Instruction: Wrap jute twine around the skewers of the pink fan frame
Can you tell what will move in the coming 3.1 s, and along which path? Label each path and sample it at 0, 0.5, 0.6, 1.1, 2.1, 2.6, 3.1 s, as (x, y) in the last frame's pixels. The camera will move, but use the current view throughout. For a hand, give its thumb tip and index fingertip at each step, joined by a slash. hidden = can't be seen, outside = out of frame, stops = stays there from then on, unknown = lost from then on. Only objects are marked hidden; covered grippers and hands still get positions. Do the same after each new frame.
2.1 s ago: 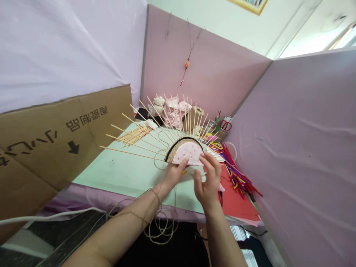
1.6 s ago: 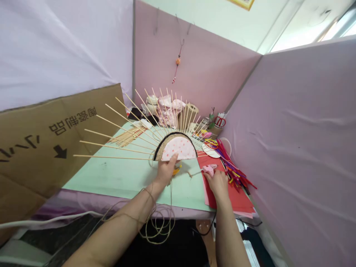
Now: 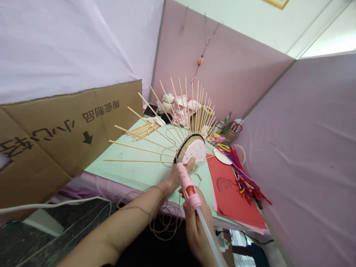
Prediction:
pink fan frame with wooden skewers: (191, 144) (191, 144) (191, 144) (191, 144) (191, 145) (190, 144) (185, 139)
pink hot glue gun: (189, 189) (189, 189) (189, 189) (188, 190) (186, 192) (189, 200) (222, 172)
left hand: (207, 157)/(206, 153) (207, 158)/(207, 154) (207, 158)/(208, 155) (208, 158)/(208, 155) (208, 157)/(209, 148) (206, 156)/(208, 152) (198, 148)/(198, 146)
right hand: (198, 197)/(195, 188) (199, 198)/(194, 190) (200, 198)/(194, 191) (199, 200)/(195, 194) (198, 201)/(194, 198) (198, 212)/(189, 199) (234, 175)/(235, 174)

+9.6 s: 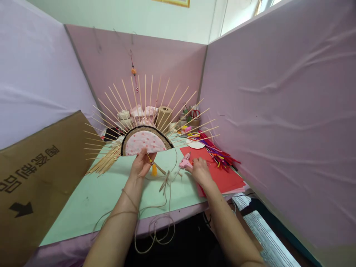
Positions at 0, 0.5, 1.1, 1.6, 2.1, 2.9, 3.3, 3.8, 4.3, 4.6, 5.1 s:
pink hot glue gun: (186, 162) (200, 155) (189, 163) (188, 164) (188, 164) (187, 166) (187, 166) (188, 164) (187, 162) (182, 165) (182, 165)
right hand: (199, 165)/(203, 161) (212, 156)/(210, 159) (204, 168)/(196, 168) (203, 168)/(196, 170) (203, 168)/(197, 171) (204, 169)/(198, 174) (203, 170)/(198, 175) (201, 166)/(202, 167) (199, 160)/(205, 156) (183, 157)/(182, 155) (189, 144)/(186, 147)

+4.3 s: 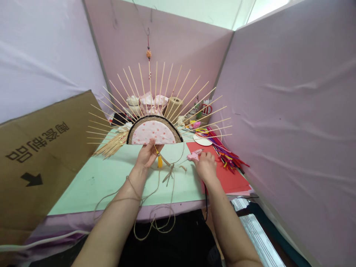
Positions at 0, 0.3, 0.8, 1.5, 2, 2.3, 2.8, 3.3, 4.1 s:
pink fan frame with wooden skewers: (154, 127) (152, 127) (152, 127) (156, 132) (165, 136) (165, 136) (171, 139) (157, 137) (159, 140)
length of jute twine: (156, 205) (156, 206) (156, 205) (162, 203) (165, 195) (167, 196) (168, 197) (166, 200) (161, 203)
left hand: (165, 136)/(164, 134) (166, 135)/(164, 136) (168, 136)/(165, 135) (174, 140)/(173, 139) (181, 145)/(177, 146) (182, 145)/(179, 144) (187, 148)/(183, 147) (174, 144)/(170, 144) (174, 146)/(171, 145)
right hand: (205, 155)/(211, 152) (190, 150)/(189, 147) (199, 137)/(195, 140) (182, 107)/(184, 109) (159, 101)/(167, 106) (179, 106)/(180, 107) (175, 94)/(177, 92) (205, 149)/(201, 140) (168, 73)/(167, 80)

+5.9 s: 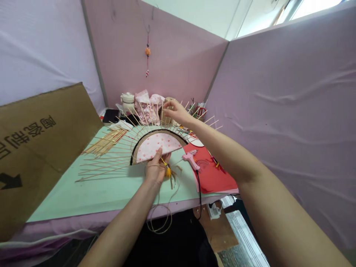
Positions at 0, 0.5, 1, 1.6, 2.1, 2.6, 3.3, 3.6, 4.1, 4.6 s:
pink fan frame with wooden skewers: (157, 139) (159, 140) (157, 141) (158, 140) (161, 140) (162, 141) (165, 139) stops
left hand: (173, 147)/(169, 146) (175, 148)/(170, 148) (174, 148)/(170, 147) (174, 147)/(170, 147) (177, 149)/(173, 148) (177, 149)/(174, 148) (180, 150)/(175, 150) stops
right hand: (176, 107)/(177, 104) (211, 85)/(210, 84) unknown

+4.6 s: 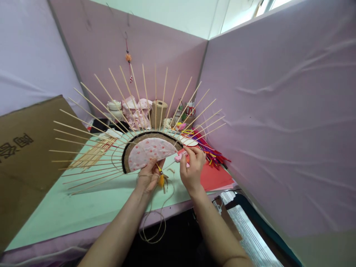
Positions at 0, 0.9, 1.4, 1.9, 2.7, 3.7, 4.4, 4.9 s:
pink hot glue gun: (180, 157) (180, 157) (180, 157) (184, 155) (188, 153) (204, 158) stops
length of jute twine: (156, 210) (156, 209) (148, 233) (150, 216) hidden (155, 211) stops
left hand: (169, 156)/(164, 157) (169, 155)/(166, 157) (168, 150)/(169, 148) (168, 156)/(165, 157) unknown
right hand: (197, 154)/(196, 145) (202, 160)/(198, 156) (148, 155)/(150, 147) (187, 164)/(180, 158) (199, 153)/(202, 157) (216, 163)/(206, 168) stops

